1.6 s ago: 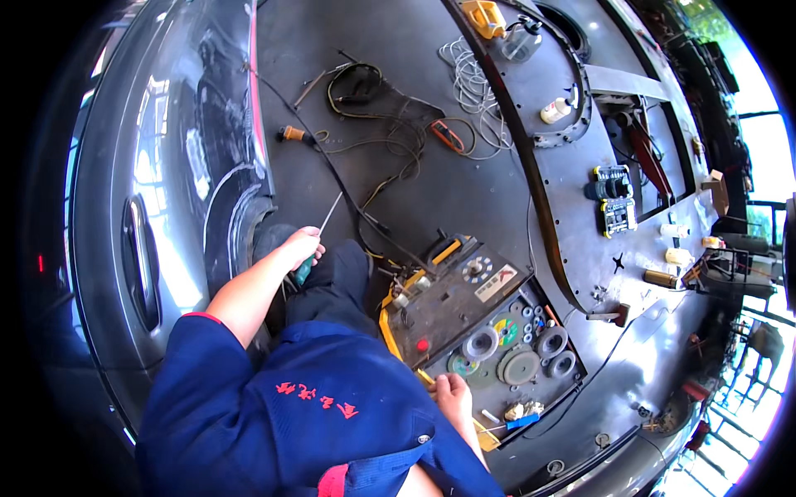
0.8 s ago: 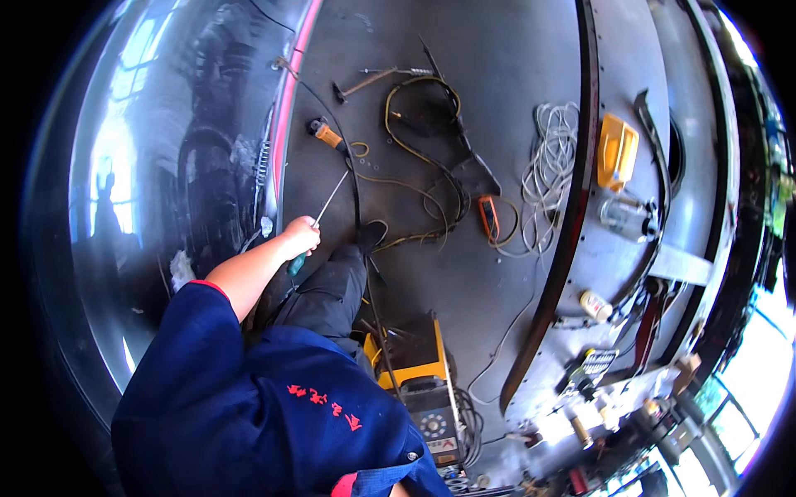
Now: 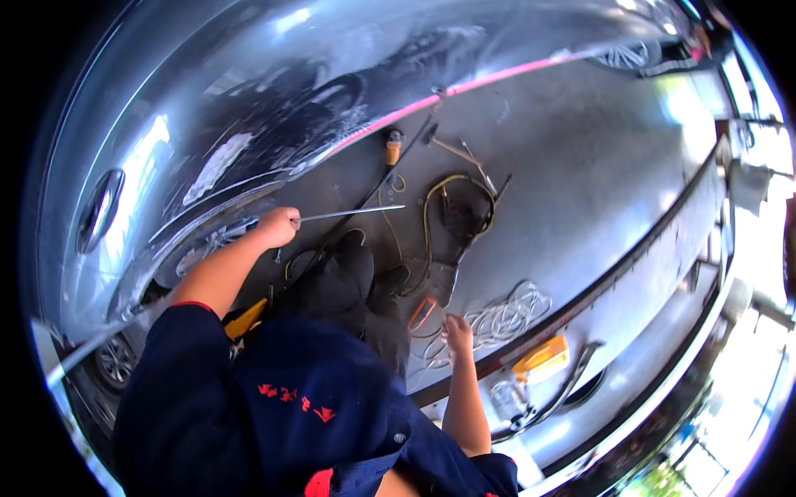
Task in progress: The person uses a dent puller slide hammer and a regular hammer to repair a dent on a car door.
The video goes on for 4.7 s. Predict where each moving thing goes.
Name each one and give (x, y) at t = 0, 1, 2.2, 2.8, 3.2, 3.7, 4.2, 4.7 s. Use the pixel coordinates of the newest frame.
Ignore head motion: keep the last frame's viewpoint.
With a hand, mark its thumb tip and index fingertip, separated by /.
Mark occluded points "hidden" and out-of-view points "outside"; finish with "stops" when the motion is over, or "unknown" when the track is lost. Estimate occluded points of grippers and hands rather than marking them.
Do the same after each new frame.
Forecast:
long screwdriver with green handle: (326, 216) (290, 195) (289, 191) (293, 188) (296, 184) stops
left hand: (291, 223)/(294, 225) (258, 234)/(257, 228) (250, 220)/(250, 218) (251, 218)/(253, 218) (255, 216)/(256, 214) stops
right hand: (449, 317)/(444, 315) (306, 169)/(303, 178) (320, 162)/(316, 170) (323, 158)/(321, 166) (327, 156)/(325, 163) stops

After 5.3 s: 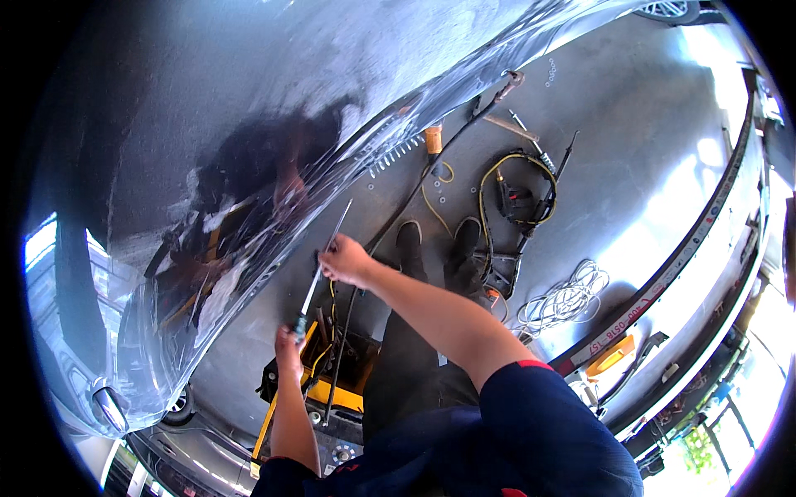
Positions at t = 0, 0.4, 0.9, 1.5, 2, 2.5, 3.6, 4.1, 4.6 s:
long screwdriver with green handle: (320, 270) (400, 263) (503, 147) (493, 109) (489, 109) (478, 106) (464, 111) (454, 114) (446, 119)
left hand: (289, 330)/(287, 323) (419, 259)/(421, 252) (498, 137)/(509, 133) (442, 118)/(453, 115) (440, 120)/(449, 116) (422, 129)/(431, 125) (416, 138)/(421, 133) (390, 186)/(389, 177) (362, 185)/(363, 178)
right hand: (320, 258)/(323, 255) (412, 270)/(406, 258) (561, 121)/(549, 124) (553, 94)/(543, 94) (547, 90)/(536, 92) (528, 85)/(519, 88) (513, 86)/(500, 92) stops

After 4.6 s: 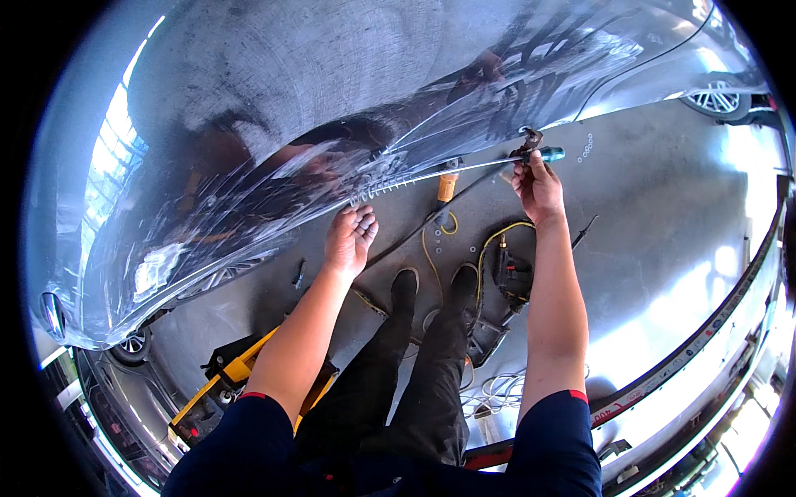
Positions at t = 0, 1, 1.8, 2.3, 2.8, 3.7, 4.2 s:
long screwdriver with green handle: (460, 169) (455, 168) (457, 169) (470, 168) (494, 213) (456, 177) (486, 156)
left hand: (354, 210)/(358, 204) (346, 202)/(350, 203) (357, 202)/(360, 202) (363, 198)/(369, 198) (379, 227)/(387, 219) (403, 216)/(404, 210) (417, 177)/(431, 169)
right hand: (536, 152)/(524, 156) (529, 151)/(517, 157) (528, 153)/(515, 150) (539, 154)/(530, 157) (556, 192)/(546, 194) (464, 170)/(461, 164) (484, 161)/(480, 153)

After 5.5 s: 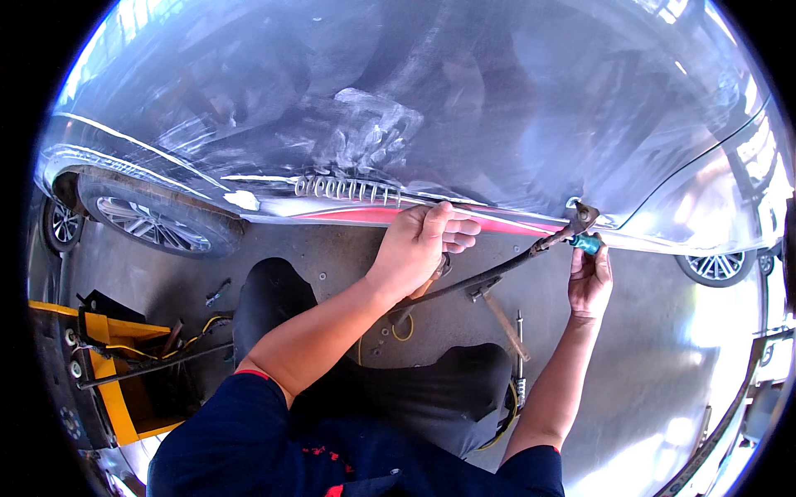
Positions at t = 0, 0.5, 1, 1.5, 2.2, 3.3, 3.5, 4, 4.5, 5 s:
long screwdriver with green handle: (491, 221) (488, 216) (478, 215) (482, 211) (457, 206) (419, 201) (428, 206) (420, 202) (420, 204) (427, 204)
thick black ground cable with clamp: (410, 302) (410, 302) (410, 302) (410, 307) (360, 318) stops
left hand: (448, 201)/(469, 222) (434, 195)/(456, 218) (427, 199)/(449, 216) (511, 280)/(510, 257) (356, 257)/(361, 205) (288, 193)/(289, 180) (288, 190)/(289, 180) (276, 187)/(278, 183) (273, 185)/(274, 178) (263, 185)/(262, 176)
right hand: (607, 249)/(596, 234) (593, 249)/(588, 231) (585, 236)/(568, 227) (593, 240)/(582, 231) (590, 239)/(585, 228) (579, 241)/(562, 240) (581, 237)/(561, 245) (578, 243)/(550, 234) (576, 242)/(549, 239) (570, 233)/(543, 227)

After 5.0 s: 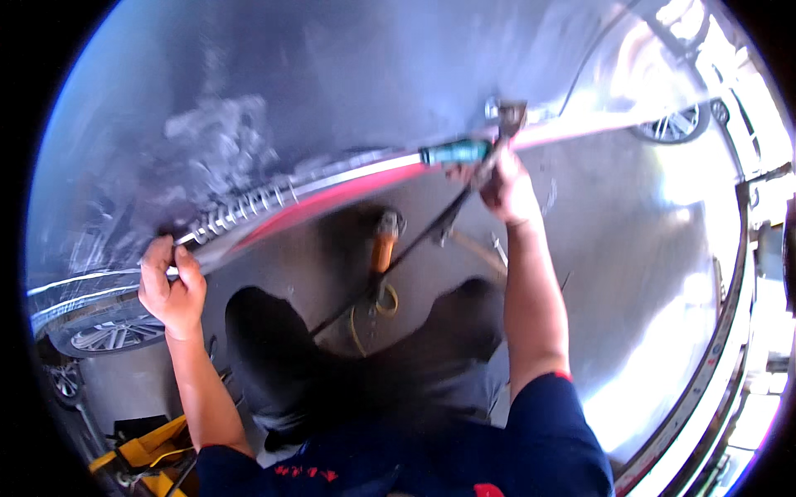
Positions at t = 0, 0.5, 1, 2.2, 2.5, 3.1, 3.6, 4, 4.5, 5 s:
long screwdriver with green handle: (330, 181) (318, 181) (291, 194) (297, 198) (315, 192) (259, 149) (286, 170) (280, 191) (307, 186) (295, 179)
large metal slide hammer with hook: hidden hidden (533, 310) (533, 310) (533, 310) (533, 310) (531, 322) (522, 346) (743, 298) (751, 341)
left hand: (175, 246)/(169, 240) (161, 253)/(152, 247) (159, 255)/(153, 256) (166, 262)/(157, 265) (171, 247)/(161, 249) (136, 237)/(122, 236) (143, 256)/(130, 255) (163, 256)/(146, 261) (195, 270)/(163, 260) (300, 443)/(284, 393)
right hand: (502, 142)/(470, 148) (494, 143)/(469, 151) (471, 204)/(456, 221) (414, 159)/(386, 178) (422, 173)/(396, 179) (497, 405)/(497, 406) (515, 344)/(508, 352) (538, 329)/(529, 335) (642, 307)/(634, 324) (417, 365)/(424, 400)

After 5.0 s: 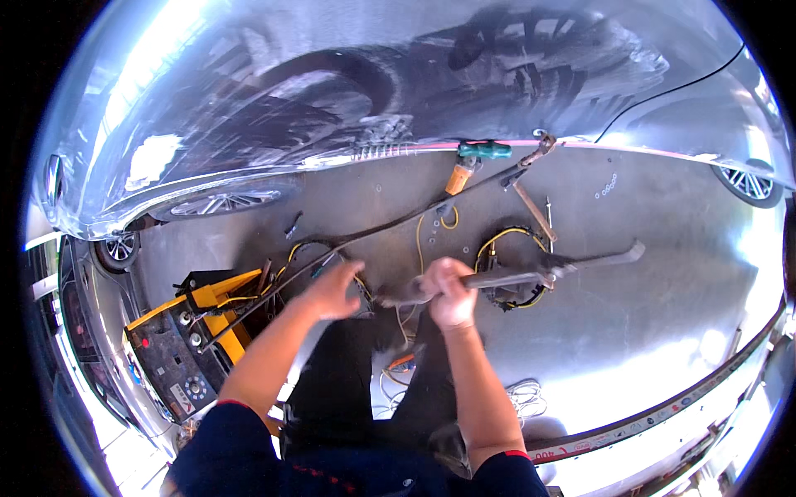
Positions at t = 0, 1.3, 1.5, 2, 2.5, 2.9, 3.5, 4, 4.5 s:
large metal slide hammer with hook: (504, 277) (331, 281) (325, 289) (308, 298) (292, 301) (309, 296) (314, 277) (300, 290) (287, 292)
left hand: (357, 299)/(358, 265) (428, 391)/(410, 367) (431, 387)/(422, 377) (425, 383)/(422, 377) (423, 382)/(420, 375) (422, 380)/(418, 375) (425, 379)/(421, 374) (419, 378)/(417, 372) (419, 380)/(415, 375)
right hand: (446, 264)/(443, 285) (385, 327)/(393, 327) (384, 333)/(391, 321) (385, 326)/(388, 324) (381, 274)/(389, 261) (390, 322)/(392, 323) (386, 323)/(387, 323) (370, 303)/(379, 287) (387, 325)/(391, 324)

